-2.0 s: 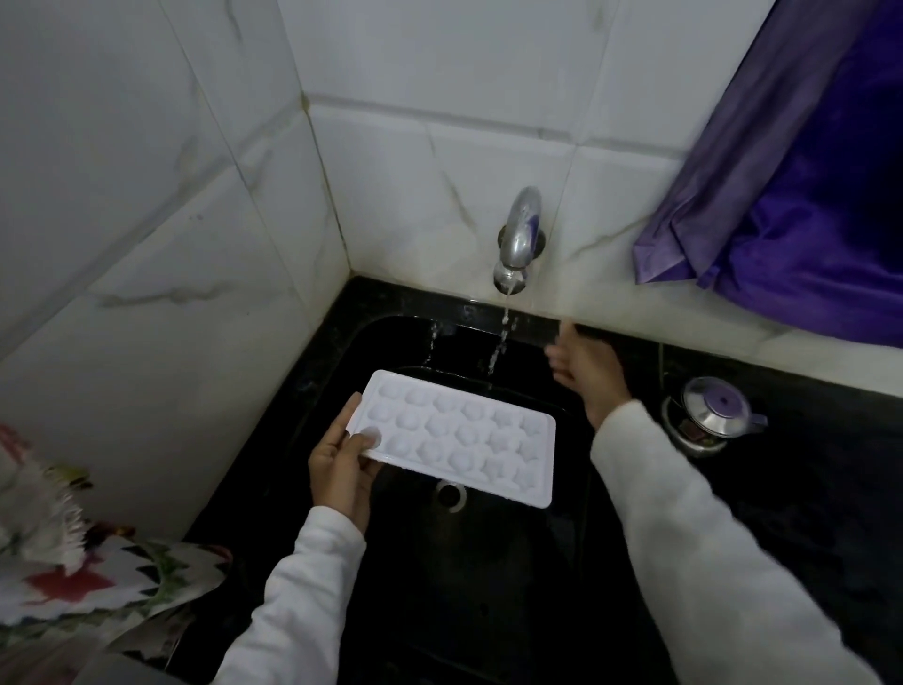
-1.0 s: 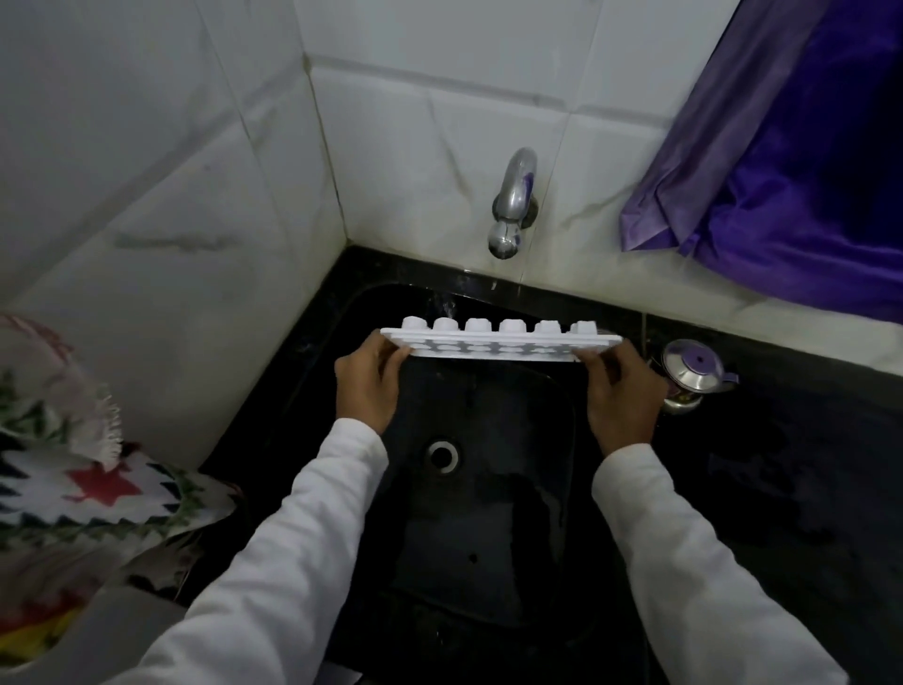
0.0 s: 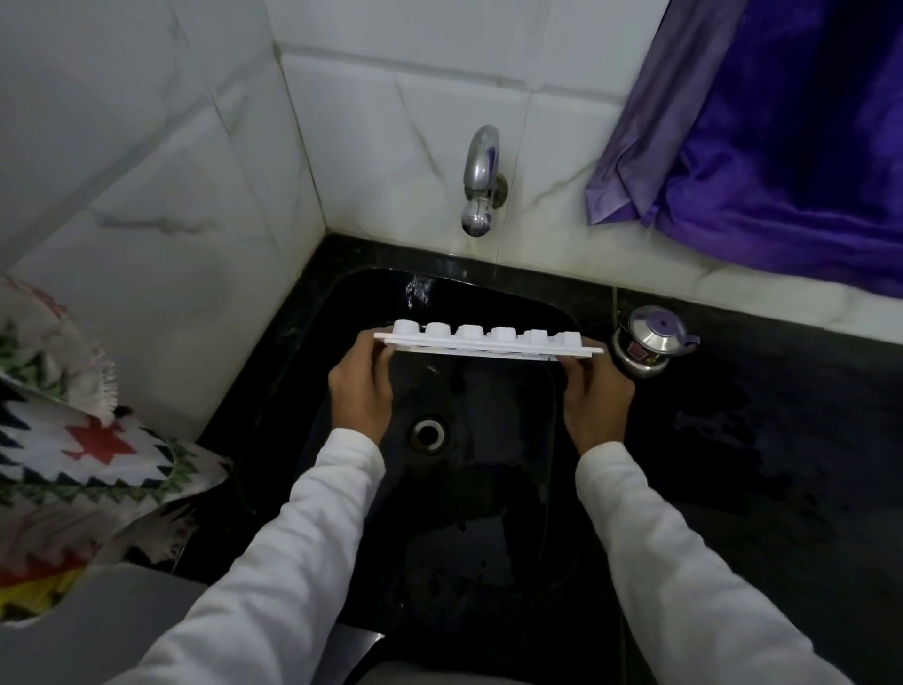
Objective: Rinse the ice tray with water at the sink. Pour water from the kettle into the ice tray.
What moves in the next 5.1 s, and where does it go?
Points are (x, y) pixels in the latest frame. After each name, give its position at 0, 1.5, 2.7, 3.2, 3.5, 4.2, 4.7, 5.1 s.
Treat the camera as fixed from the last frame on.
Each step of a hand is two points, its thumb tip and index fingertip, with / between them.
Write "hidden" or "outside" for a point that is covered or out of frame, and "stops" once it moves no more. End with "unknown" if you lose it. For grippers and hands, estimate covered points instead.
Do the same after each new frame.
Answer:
white plastic ice tray: (488, 342) (697, 465) stops
small steel kettle with lid: (650, 340) (650, 340) (655, 340) (746, 392) (760, 434) (734, 434) (720, 429) (718, 425)
left hand: (386, 350)/(390, 344) (605, 454)/(613, 441) (632, 333)/(614, 323) (682, 384)/(684, 369) (650, 427)/(659, 415) (609, 438)/(622, 431) (605, 440)/(618, 433) (604, 439)/(615, 433)
right hand: (568, 359)/(566, 349) (783, 488)/(784, 477) (684, 335)/(691, 356) (771, 372)/(802, 405) (785, 415)/(822, 451) (746, 412)/(780, 445) (724, 407)/(762, 435) (718, 404)/(758, 431)

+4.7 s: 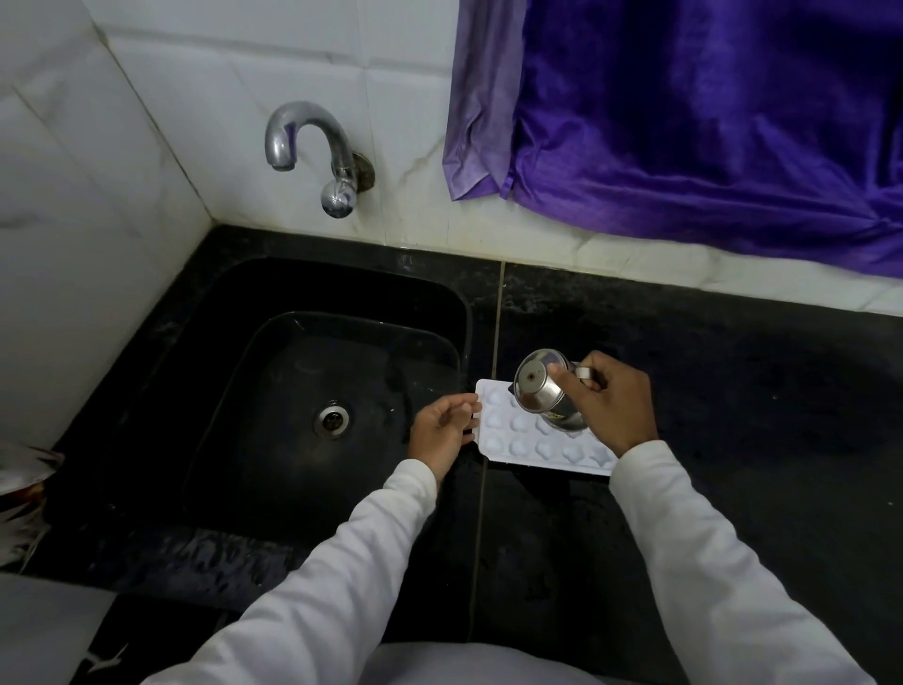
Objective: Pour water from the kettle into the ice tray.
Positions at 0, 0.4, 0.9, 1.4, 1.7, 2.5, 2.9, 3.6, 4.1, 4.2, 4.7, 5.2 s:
small steel kettle with lid: (550, 388) (549, 385) (549, 381) (555, 382) (571, 392) (576, 392) (576, 392) (584, 390) (608, 394) stops
left hand: (465, 410)/(478, 402) (464, 409)/(476, 402) (463, 408)/(476, 401) (463, 404)/(476, 397) (466, 401)/(479, 395) (457, 405)/(463, 400) (456, 404)/(464, 401) (468, 431)/(472, 406) stops
right hand: (554, 367)/(587, 391) (549, 365)/(582, 388) (550, 361)/(581, 383) (555, 361)/(586, 384) (579, 367)/(604, 395) (572, 378)/(604, 398) (573, 376)/(606, 397) (586, 371)/(612, 392) (612, 376)/(636, 398) stops

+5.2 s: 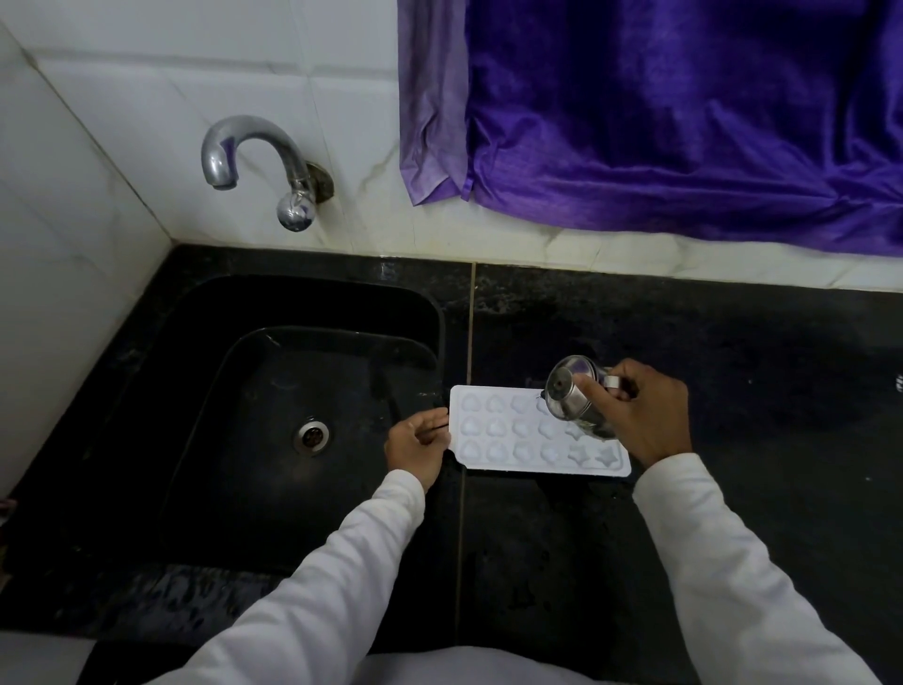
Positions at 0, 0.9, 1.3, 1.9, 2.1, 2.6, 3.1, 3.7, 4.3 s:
small steel kettle with lid: (581, 393) (599, 394) (600, 394) (602, 395) (612, 395) (632, 395) (633, 397) (634, 398) (660, 398)
right hand: (579, 377)/(609, 396) (598, 378)/(628, 398) (595, 380)/(630, 400) (598, 380)/(630, 399) (619, 373)/(641, 394) (634, 377)/(659, 397) (632, 381)/(661, 400) (634, 381)/(664, 401) (665, 381)/(688, 403)

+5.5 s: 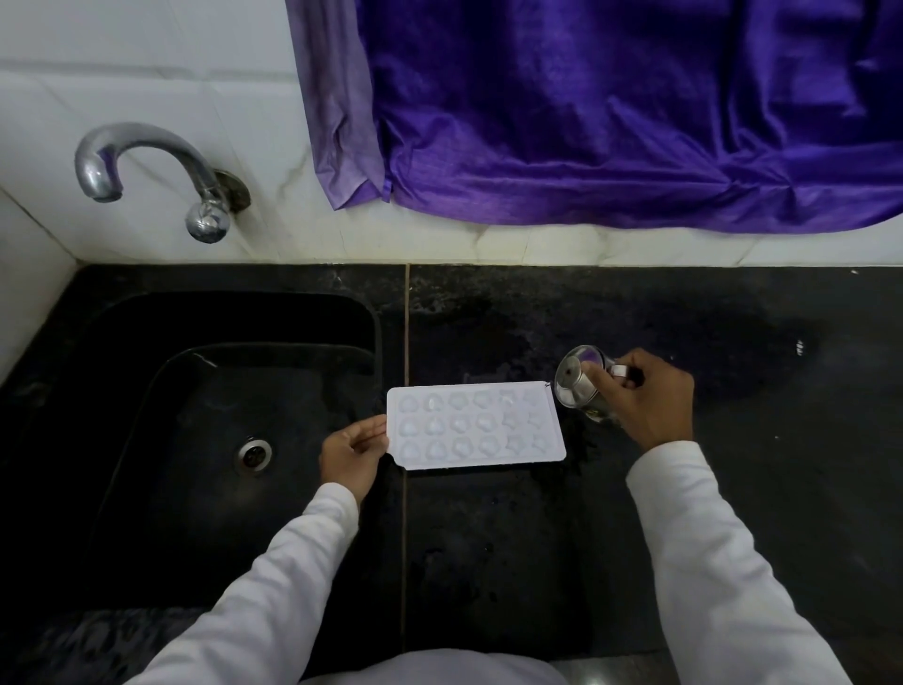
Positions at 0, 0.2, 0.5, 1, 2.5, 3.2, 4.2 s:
small steel kettle with lid: (588, 381) (589, 380) (592, 385) (589, 396) (592, 401) (564, 404) (563, 398)
right hand: (587, 366)/(613, 383) (587, 363)/(613, 379) (600, 367)/(622, 386) (592, 381)/(619, 399) (596, 386)/(625, 405) (560, 393)/(594, 408) (558, 389)/(594, 401)

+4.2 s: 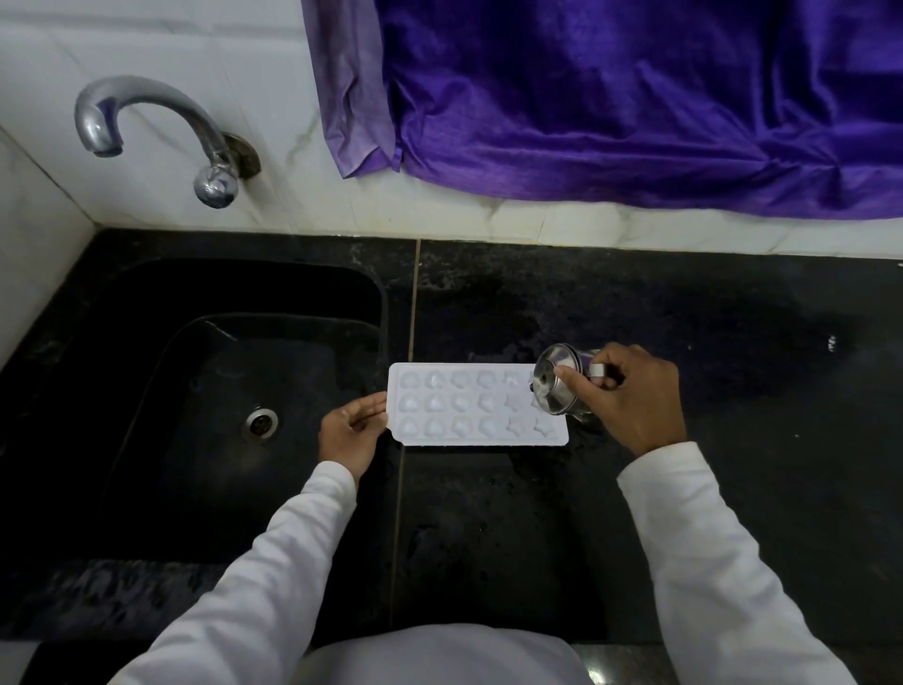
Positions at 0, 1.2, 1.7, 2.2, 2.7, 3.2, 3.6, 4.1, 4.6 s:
small steel kettle with lid: (566, 380) (534, 374) (534, 373) (510, 371) (498, 371) (498, 368) (478, 369) stops
right hand: (562, 370)/(598, 385) (526, 366)/(566, 377) (531, 359)/(570, 373) (501, 360)/(542, 369) (484, 368)/(523, 369) (488, 359)/(530, 366) (466, 361)/(509, 367) (456, 370)/(495, 369) (461, 364)/(499, 365)

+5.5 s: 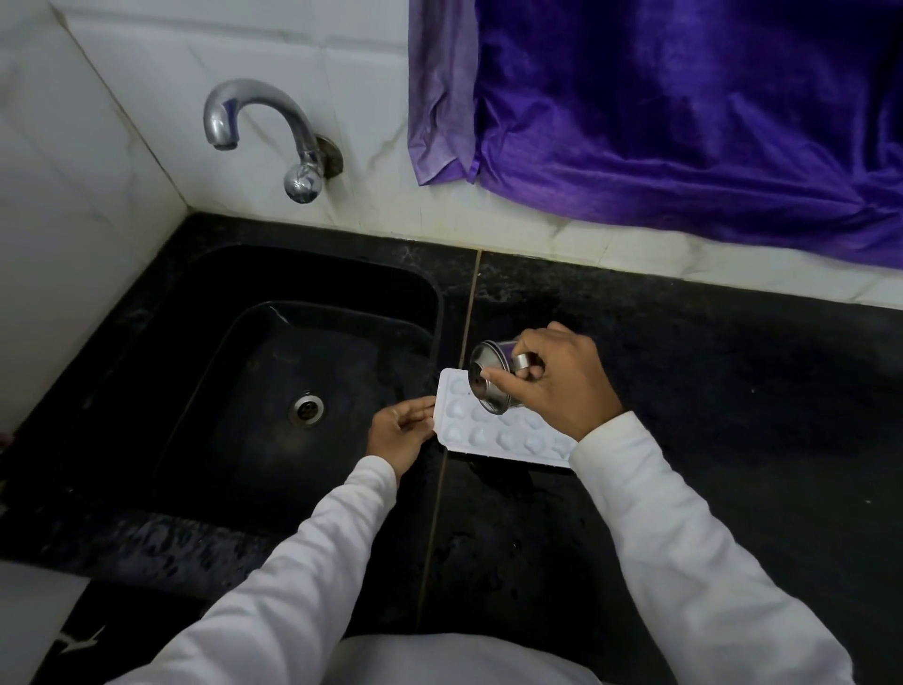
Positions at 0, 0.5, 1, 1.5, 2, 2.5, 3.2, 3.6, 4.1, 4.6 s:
small steel kettle with lid: (499, 376) (494, 374) (500, 376) (500, 395) (492, 397) (489, 392) (493, 392) (511, 398) stops
right hand: (486, 371)/(525, 372) (480, 372)/(520, 371) (492, 363)/(533, 373) (489, 390)/(530, 394) (480, 395)/(518, 396) (477, 393)/(516, 391) (480, 392)/(520, 391) (501, 392)/(544, 397) (504, 402)/(543, 400) (504, 403)/(544, 402)

